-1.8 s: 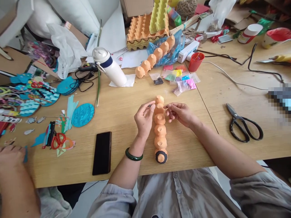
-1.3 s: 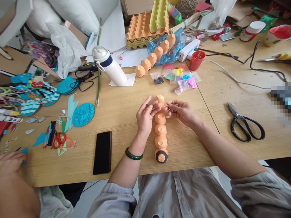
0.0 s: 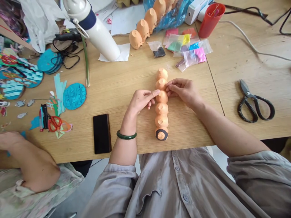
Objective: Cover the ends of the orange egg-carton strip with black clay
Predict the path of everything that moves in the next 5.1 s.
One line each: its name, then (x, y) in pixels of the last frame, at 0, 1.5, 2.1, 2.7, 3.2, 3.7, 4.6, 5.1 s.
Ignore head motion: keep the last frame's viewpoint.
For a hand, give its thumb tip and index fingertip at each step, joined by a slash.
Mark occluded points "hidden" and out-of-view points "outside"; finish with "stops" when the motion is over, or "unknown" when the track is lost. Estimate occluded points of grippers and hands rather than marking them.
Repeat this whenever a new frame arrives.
orange egg-carton strip with black clay on one end: (162, 104) (161, 89) (163, 85) (162, 86) (161, 87) (168, 82) (153, 66) (149, 67)
left hand: (161, 88)/(155, 100) (161, 86)/(157, 93) (155, 86)/(156, 89) (156, 89)/(157, 90) (156, 104)/(156, 102) (174, 98)/(169, 105) (165, 90)/(161, 93) (164, 90)/(158, 94)
right hand: (165, 84)/(168, 85) (167, 80)/(168, 84) (168, 81)/(169, 84) (168, 83)/(169, 85) (167, 85)/(166, 87) (180, 77)/(178, 77) (171, 82)/(170, 84) (169, 82)/(171, 83)

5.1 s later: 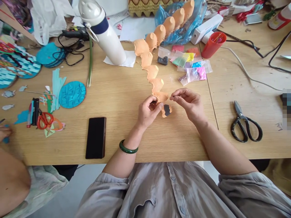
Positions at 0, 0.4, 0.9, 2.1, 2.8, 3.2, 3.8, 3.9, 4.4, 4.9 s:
orange egg-carton strip with black clay on one end: (154, 79) (160, 79) (175, 73) (153, 64) (152, 66) (150, 67) (147, 68) (147, 68) (155, 67) (154, 69)
left hand: (165, 102)/(159, 105) (169, 106)/(161, 108) (169, 104)/(165, 113) (164, 99)/(161, 106) (165, 99)/(165, 108) (165, 99)/(167, 105) stops
right hand: (172, 97)/(173, 97) (169, 99)/(174, 93) (174, 93)/(179, 91) (170, 102)/(169, 100) (166, 105)/(164, 105) (166, 105)/(164, 104) (173, 99)/(171, 96) (174, 96)/(170, 95) (169, 98)/(163, 98) (167, 99)/(162, 99)

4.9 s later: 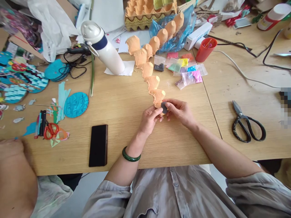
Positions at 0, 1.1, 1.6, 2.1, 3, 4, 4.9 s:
orange egg-carton strip with black clay on one end: (150, 76) (150, 78) (149, 78) (148, 79) (153, 78) (156, 77) (158, 69)
left hand: (163, 108)/(164, 109) (164, 108)/(165, 110) (165, 109)/(163, 112) (165, 111)/(164, 112) (170, 116)/(164, 109) (169, 111)/(162, 113) (164, 107)/(161, 114)

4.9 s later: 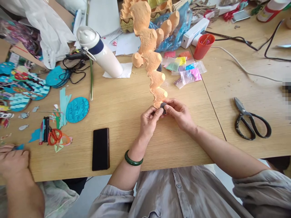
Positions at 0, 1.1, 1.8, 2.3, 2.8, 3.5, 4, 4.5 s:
orange egg-carton strip with black clay on one end: (155, 70) (153, 76) (167, 82) (167, 86) (164, 85) (165, 84) (169, 82) (168, 81)
left hand: (164, 108)/(161, 115) (168, 112)/(164, 112) (170, 116)/(162, 119) (172, 118)/(168, 118) (172, 119)/(171, 119) (171, 117)/(166, 121) (175, 121)/(172, 114) (173, 118)/(168, 116)

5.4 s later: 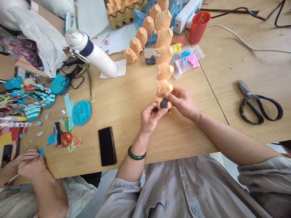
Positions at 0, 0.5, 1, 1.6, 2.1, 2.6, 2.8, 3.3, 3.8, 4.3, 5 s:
orange egg-carton strip with black clay on one end: (165, 64) (165, 64) (162, 64) (163, 61) (161, 66) (164, 67) (165, 66) (164, 70) stops
left hand: (168, 108)/(164, 111) (162, 106)/(163, 112) (162, 105)/(160, 114) (160, 106)/(162, 111) (161, 103)/(161, 109) (155, 100)/(162, 106) (161, 104)/(162, 109) (152, 102)/(162, 110) (159, 105)/(162, 114) (158, 104)/(160, 115) (157, 102)/(162, 109)
right hand: (161, 93)/(159, 90) (162, 94)/(160, 92) (160, 99)/(156, 88) (171, 89)/(159, 94) (162, 98)/(164, 98) (165, 91)/(163, 98) (165, 89)/(164, 97) (166, 84)/(164, 97) (165, 83)/(162, 96) (163, 89)/(163, 98) (163, 89)/(164, 98)

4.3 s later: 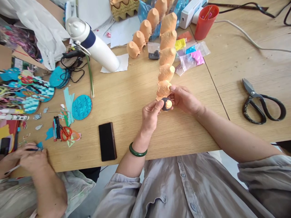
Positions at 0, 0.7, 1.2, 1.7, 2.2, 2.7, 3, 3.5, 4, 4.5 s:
orange egg-carton strip with black clay on one end: (167, 65) (167, 65) (169, 65) (171, 63) (170, 61) (170, 59) (159, 61) (153, 60) (189, 61) (187, 64)
left hand: (162, 100)/(162, 111) (161, 98)/(165, 105) (166, 102)/(165, 112) (167, 104)/(168, 110) (161, 99)/(159, 109) (162, 100)/(161, 108) (160, 98)/(160, 103) (158, 98)/(159, 102) (169, 104)/(166, 107) (165, 101)/(162, 112)
right hand: (168, 85)/(166, 94) (167, 85)/(167, 95) (170, 82)/(166, 93) (172, 81)/(170, 91) (169, 88)/(167, 93) (169, 93)/(167, 95) (172, 91)/(165, 96) (163, 103)/(160, 100) (165, 94)/(169, 95) (165, 91)/(167, 94)

